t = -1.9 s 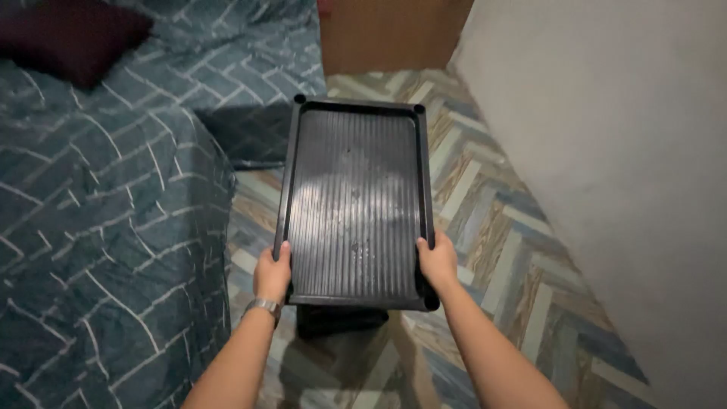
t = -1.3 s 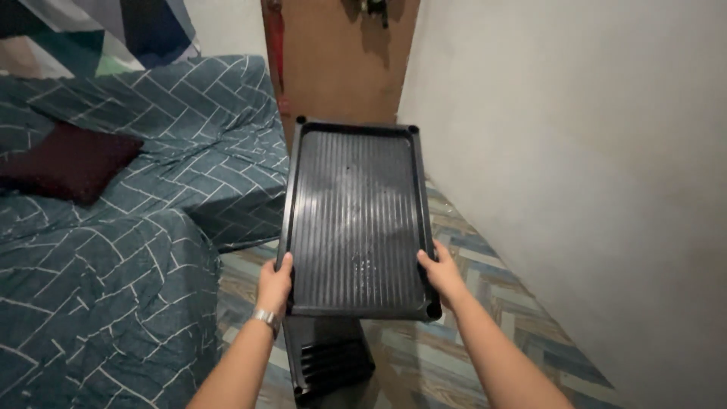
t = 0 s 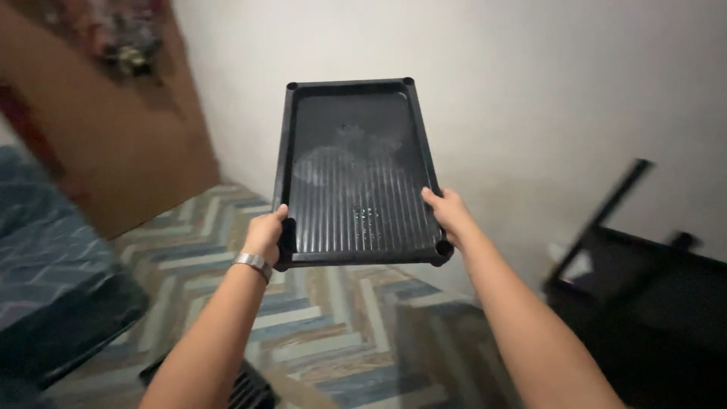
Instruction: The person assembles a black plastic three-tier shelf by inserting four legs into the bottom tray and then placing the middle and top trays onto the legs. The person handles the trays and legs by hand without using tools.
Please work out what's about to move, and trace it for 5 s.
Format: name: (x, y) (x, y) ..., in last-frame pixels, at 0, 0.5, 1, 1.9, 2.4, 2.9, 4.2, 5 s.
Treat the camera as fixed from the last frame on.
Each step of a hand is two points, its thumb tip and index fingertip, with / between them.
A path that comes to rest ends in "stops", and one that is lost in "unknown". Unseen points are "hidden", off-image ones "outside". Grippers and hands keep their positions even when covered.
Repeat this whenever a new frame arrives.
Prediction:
black plastic top tray: (357, 170) (447, 122) (506, 90) (565, 67) (590, 61) (621, 64) (633, 73) (635, 77)
left hand: (285, 205)/(290, 215) (367, 151)/(370, 163) (418, 108)/(414, 117) (494, 95)/(458, 90) (514, 96)/(503, 81) (524, 67)/(526, 56) (505, 51)/(513, 62) (513, 53)/(521, 65)
right hand: (425, 189)/(422, 193) (518, 142)/(507, 155) (561, 127)/(553, 132) (573, 99)/(577, 102) (582, 90)/(591, 93) outside outside outside

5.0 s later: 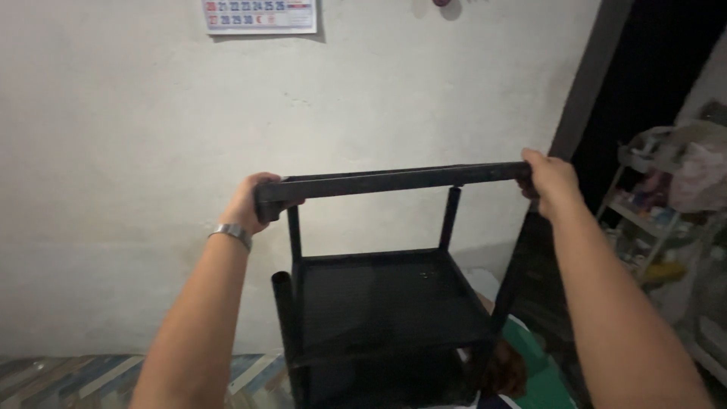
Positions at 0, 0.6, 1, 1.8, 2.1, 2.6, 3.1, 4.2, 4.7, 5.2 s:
black plastic top tray: (392, 181) (388, 182) (388, 183) (382, 194) (388, 199) (386, 203) (385, 206) (397, 206) (400, 206) (386, 210)
left hand: (272, 173)/(287, 183) (280, 172)/(290, 186) (284, 177)/(288, 186) (287, 194)/(285, 204) (290, 202)/(289, 211) (289, 208)/(292, 210) (287, 210)/(289, 214) (298, 211)/(302, 212) (288, 220)/(301, 224) (284, 224)/(289, 230)
right hand: (526, 151)/(521, 165) (529, 162)/(522, 176) (531, 167)/(519, 185) (511, 259)/(521, 219) (517, 263)/(526, 233) (517, 257)/(519, 248) (515, 263)/(518, 247) (524, 268)/(556, 218) (524, 271)/(553, 222) (553, 235)/(509, 238)

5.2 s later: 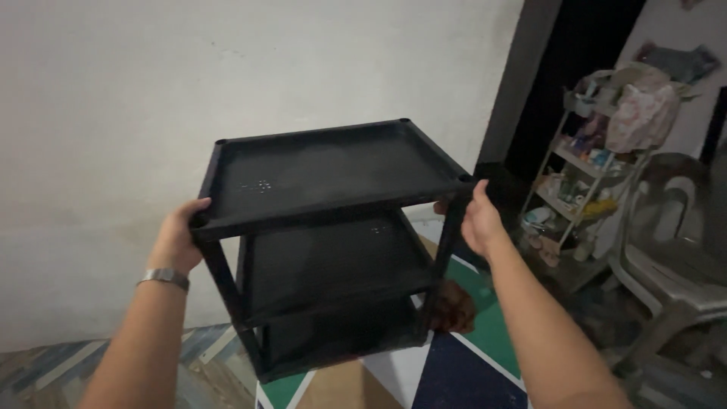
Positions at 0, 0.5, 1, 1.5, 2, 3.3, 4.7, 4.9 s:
black plastic top tray: (325, 174) (330, 172) (327, 180) (329, 179) (327, 178) (298, 174) stops
left hand: (206, 200)/(213, 206) (285, 193)/(265, 169) (411, 222)/(408, 192) (408, 223)/(408, 195) (409, 205)/(397, 192) (472, 174)/(464, 177) (365, 158)/(350, 145) (363, 156)/(347, 144)
right hand: (484, 181)/(444, 190) (481, 192)/(454, 196) (472, 203)/(456, 201) (484, 189)/(454, 194) (484, 183)/(463, 187) (421, 187)/(416, 157) (372, 159)/(378, 139) (362, 160)/(367, 142)

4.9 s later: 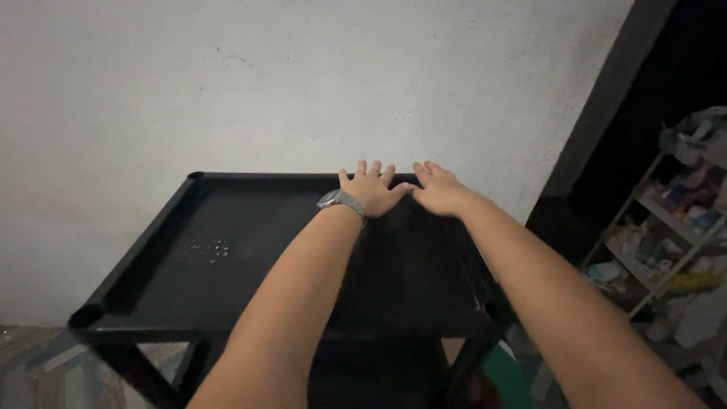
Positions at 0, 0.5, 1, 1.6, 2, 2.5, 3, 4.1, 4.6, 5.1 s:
left hand: (409, 186)/(391, 164) (392, 174)/(388, 180) (389, 164)/(390, 165) (388, 168)/(387, 167) (338, 170)/(331, 168) (243, 180)/(236, 179) (246, 182)/(255, 195) (235, 175)/(248, 189) (216, 179)/(217, 198) (258, 209)/(244, 216)
right hand: (407, 186)/(418, 163) (401, 177)/(397, 179) (399, 164)/(405, 169) (400, 166)/(405, 172) (381, 164)/(392, 167) (309, 173)/(320, 169) (247, 182)/(256, 184) (246, 195)/(248, 200) (228, 217)/(229, 219) (217, 286)/(217, 289)

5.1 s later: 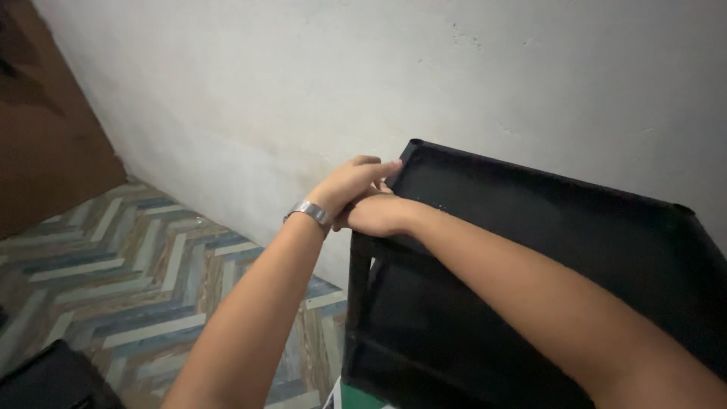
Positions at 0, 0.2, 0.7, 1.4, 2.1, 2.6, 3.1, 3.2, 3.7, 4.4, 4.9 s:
black plastic top tray: (540, 239) (540, 239) (540, 239) (540, 239) (540, 239) (525, 243) (512, 240) (504, 235) (375, 214) (161, 223) (150, 213)
black two-tier shelf frame with legs: (483, 335) (483, 335) (483, 335) (483, 335) (483, 335) (472, 345) (462, 342) (455, 339) (359, 326) (197, 337) (198, 319)
left hand: (396, 162)/(381, 164) (393, 181)/(375, 183) (365, 192)/(364, 211) (380, 198)/(369, 198) (386, 208)/(374, 207) (376, 208)/(366, 210) (360, 204)/(348, 208) (349, 202)/(337, 208) (196, 218)/(190, 225) outside outside
right hand: (335, 223)/(335, 225) (331, 229)/(335, 234) (321, 247)/(326, 254) (339, 240)/(342, 238) (530, 233)/(539, 222) (684, 293)/(720, 280) (683, 289)/(694, 286) (671, 279)/(681, 277) (513, 220)/(523, 212) (301, 197)/(313, 186) (267, 180)/(277, 167)

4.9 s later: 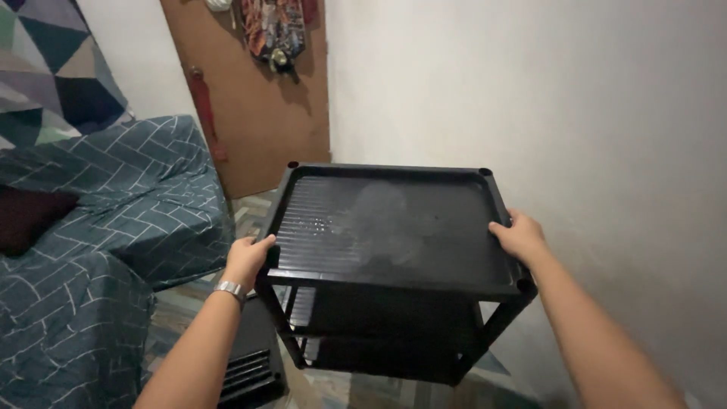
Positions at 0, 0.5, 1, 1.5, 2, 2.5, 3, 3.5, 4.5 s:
black plastic top tray: (392, 225) (383, 219) (363, 219) (358, 207) (352, 213) (349, 226) (351, 231) (352, 234) (334, 243)
black two-tier shelf frame with legs: (386, 318) (386, 308) (365, 302) (369, 276) (367, 272) (364, 275) (366, 277) (366, 280) (345, 290)
left hand: (272, 236)/(272, 243) (269, 245)/(268, 251) (262, 253)/(262, 255) (271, 251)/(271, 258) (277, 261)/(274, 267) (286, 274)/(283, 276) (293, 277)/(289, 281) (297, 279)/(291, 285) (228, 379)/(200, 394)
right hand: (491, 225)/(504, 214) (477, 211)/(487, 198) (454, 210)/(466, 196) (435, 197)/(438, 185) (418, 204)/(418, 194) (409, 218)/(411, 208) (408, 223)/(411, 214) (410, 228)/(413, 221) (327, 246)/(327, 229)

